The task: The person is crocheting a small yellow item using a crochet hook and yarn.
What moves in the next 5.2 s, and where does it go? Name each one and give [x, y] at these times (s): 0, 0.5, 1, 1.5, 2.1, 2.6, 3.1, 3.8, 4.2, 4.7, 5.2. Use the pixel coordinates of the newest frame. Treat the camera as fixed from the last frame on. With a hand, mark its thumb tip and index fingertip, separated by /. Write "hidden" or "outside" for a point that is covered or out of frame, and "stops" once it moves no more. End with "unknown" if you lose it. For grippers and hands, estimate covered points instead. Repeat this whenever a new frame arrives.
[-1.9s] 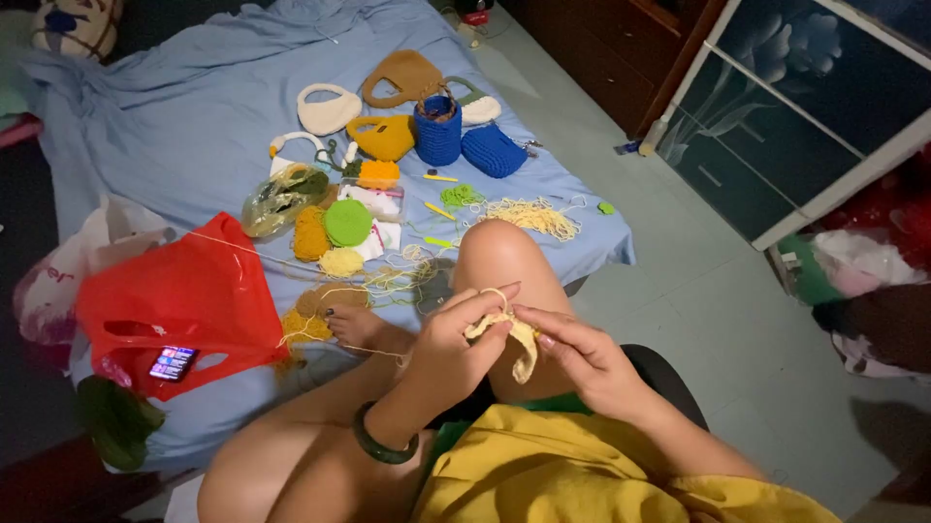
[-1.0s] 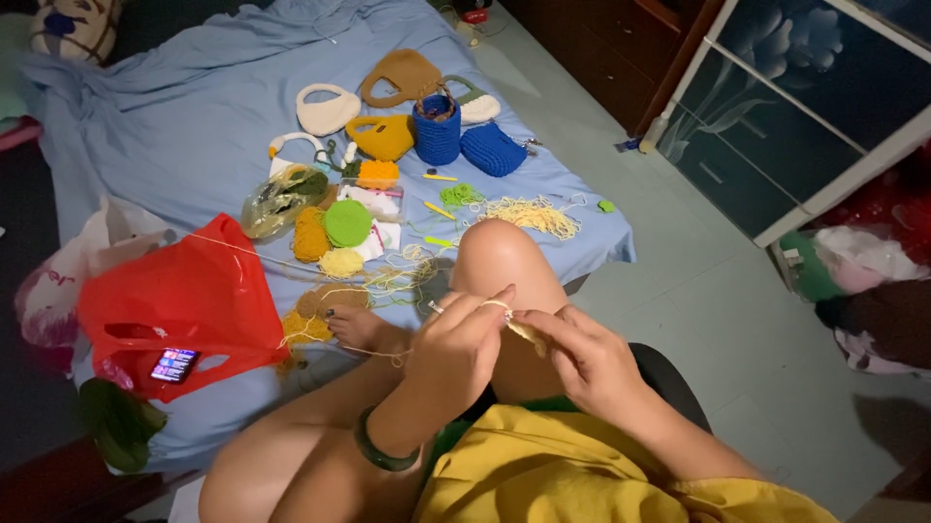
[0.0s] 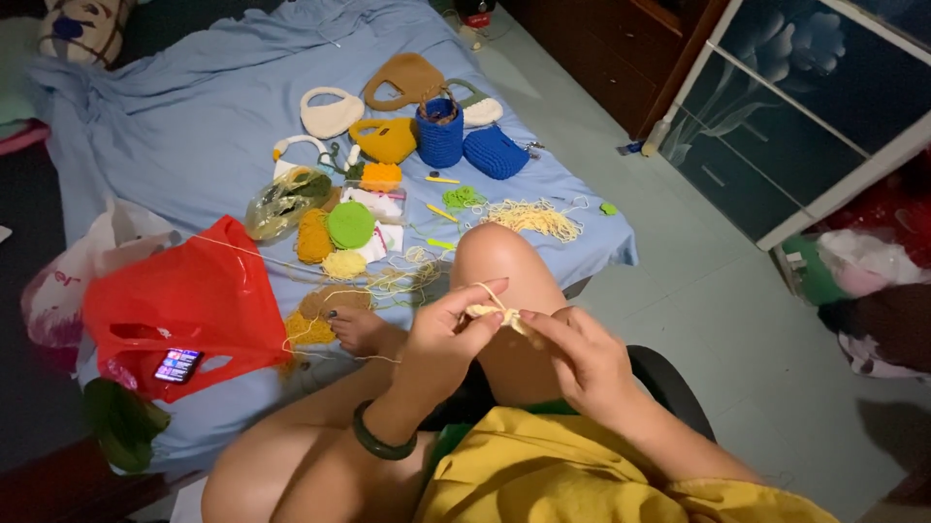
small pale yellow crochet piece: [508, 317] [522, 332] [519, 335] [521, 335] [517, 319] [516, 329] [518, 341] [518, 340] [521, 341] [503, 318] [516, 335]
left hand: [501, 320]/[504, 289] [510, 328]/[514, 302] [499, 320]/[510, 308] [503, 323]/[522, 307] [511, 321]/[506, 285] [492, 317]/[503, 293] [511, 334]/[518, 308] [492, 326]/[511, 311] [501, 325]/[511, 302] [502, 326]/[499, 288] [504, 327]/[507, 300]

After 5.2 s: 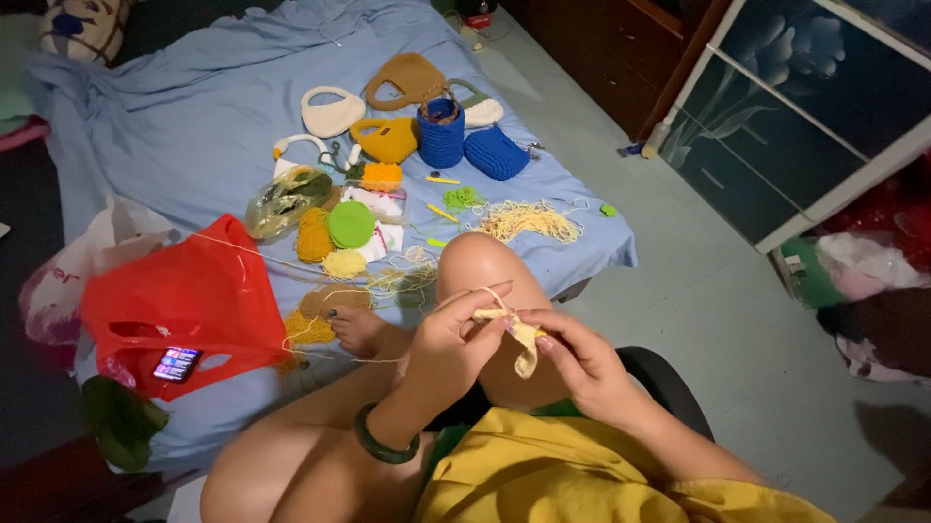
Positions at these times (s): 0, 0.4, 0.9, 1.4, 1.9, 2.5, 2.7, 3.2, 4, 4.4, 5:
left hand: [507, 326]/[510, 299] [505, 328]/[514, 305] [500, 324]/[515, 311] [527, 325]/[515, 299] [497, 313]/[493, 278] [508, 326]/[514, 302] [497, 321]/[507, 303] [504, 324]/[517, 315] [512, 323]/[503, 279] [495, 318]/[494, 285] [515, 328]/[512, 290]

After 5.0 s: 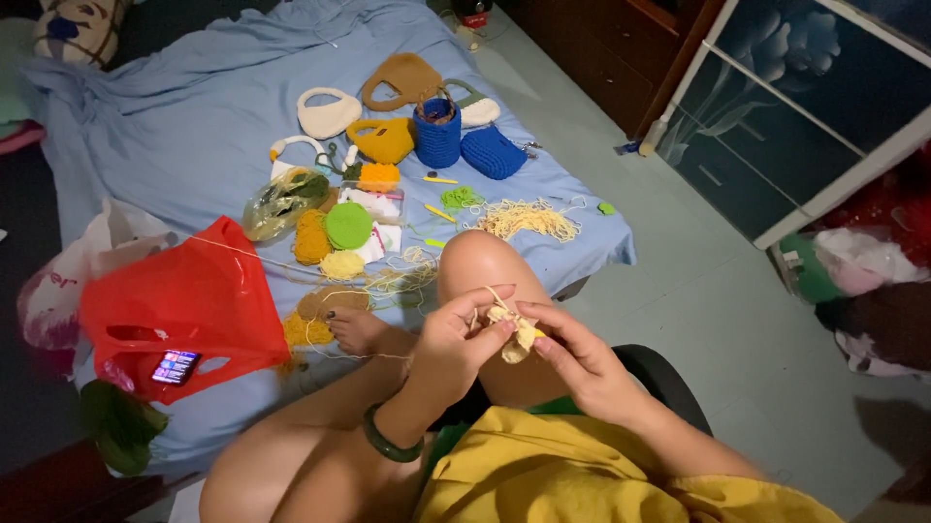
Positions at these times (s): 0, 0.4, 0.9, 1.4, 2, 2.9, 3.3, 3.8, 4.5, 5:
left hand: [513, 327]/[510, 288] [503, 323]/[508, 300] [502, 322]/[513, 304] [508, 324]/[521, 308] [510, 323]/[494, 268] [502, 326]/[493, 272] [503, 325]/[500, 277] [505, 318]/[512, 289] [512, 327]/[490, 274] [499, 321]/[483, 269]
right hand: [541, 339]/[517, 302] [540, 344]/[511, 321] [552, 344]/[515, 316] [548, 337]/[519, 315] [557, 340]/[529, 317] [543, 339]/[513, 316] [554, 342]/[517, 320] [545, 335]/[519, 313] stops

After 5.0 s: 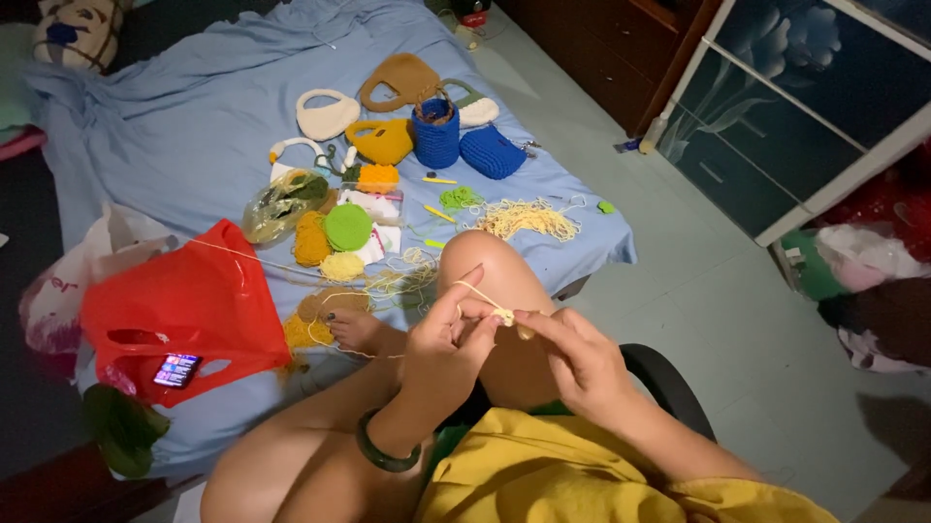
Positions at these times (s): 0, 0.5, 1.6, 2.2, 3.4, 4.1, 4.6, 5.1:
left hand: [496, 321]/[480, 270] [503, 326]/[494, 273] [498, 326]/[491, 280] [508, 329]/[498, 288] [501, 326]/[492, 288] [498, 328]/[501, 300] [500, 321]/[507, 307] [504, 324]/[493, 302]
right hand: [550, 338]/[515, 313] [538, 338]/[512, 317] [528, 340]/[504, 318] [544, 345]/[514, 321] stops

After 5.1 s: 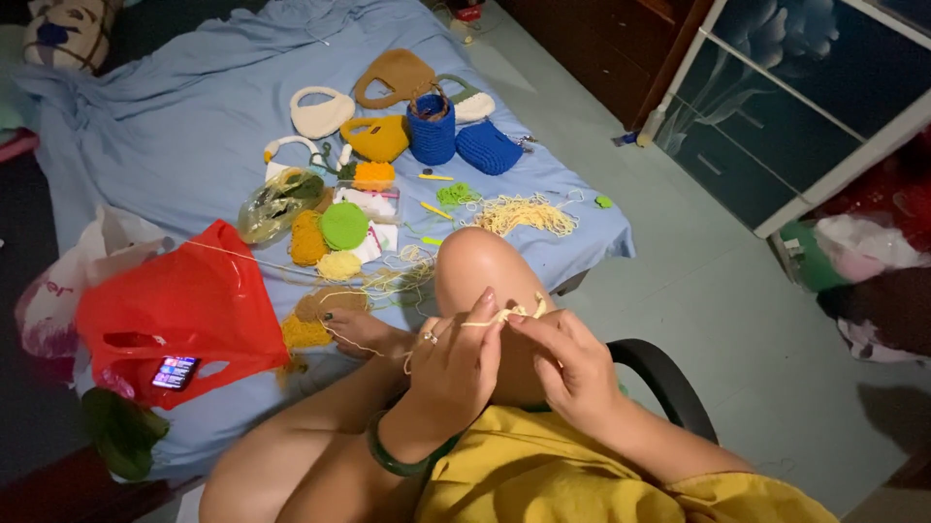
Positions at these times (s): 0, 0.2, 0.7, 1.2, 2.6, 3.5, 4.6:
small pale yellow crochet piece: [514, 312] [511, 313] [516, 324] [506, 316] [509, 331] [513, 338] [511, 324]
left hand: [500, 321]/[488, 299] [502, 324]/[492, 302] [512, 331]/[468, 273] [494, 330]/[466, 263] [493, 334]/[487, 270] [501, 333]/[495, 271] [499, 331]/[484, 268]

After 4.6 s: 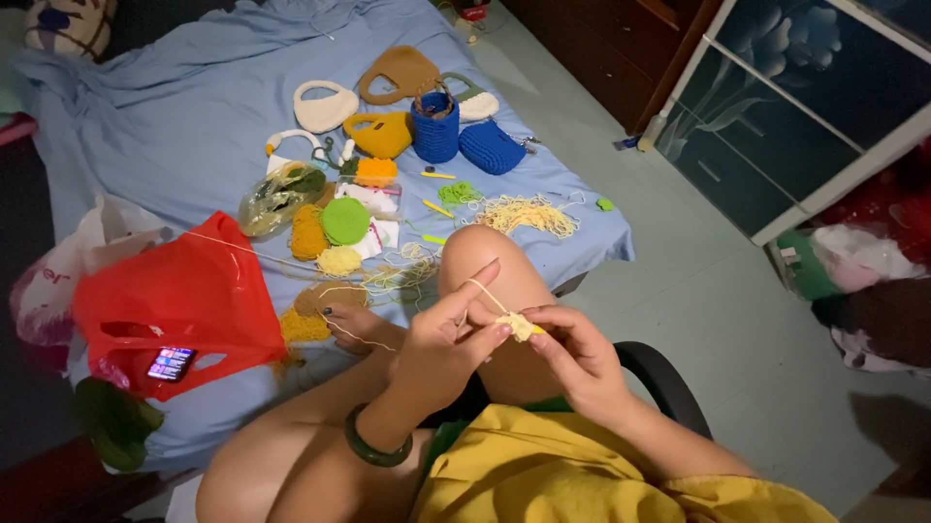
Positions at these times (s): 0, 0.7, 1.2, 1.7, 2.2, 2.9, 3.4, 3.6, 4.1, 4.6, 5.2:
yellow-handled crochet hook: [538, 330] [540, 335] [537, 339] [537, 345] [537, 342] [541, 362] [536, 331] [537, 335] [536, 339] [536, 345] [537, 351]
left hand: [502, 332]/[489, 268] [496, 328]/[489, 265] [497, 331]/[496, 269] [505, 344]/[508, 284] [509, 345]/[512, 279] [514, 333]/[521, 330] [498, 327]/[496, 271] [497, 334]/[498, 274] [494, 333]/[501, 282] [505, 339]/[516, 300] [525, 333]/[523, 330]
right hand: [536, 338]/[526, 315] [536, 342]/[521, 323] [541, 344]/[521, 310] [541, 342]/[509, 314] [536, 339]/[508, 312] [536, 338]/[525, 311] [532, 339]/[525, 317] [532, 339]/[522, 321] [535, 348]/[518, 330] [539, 345]/[507, 318] [536, 341]/[531, 317]

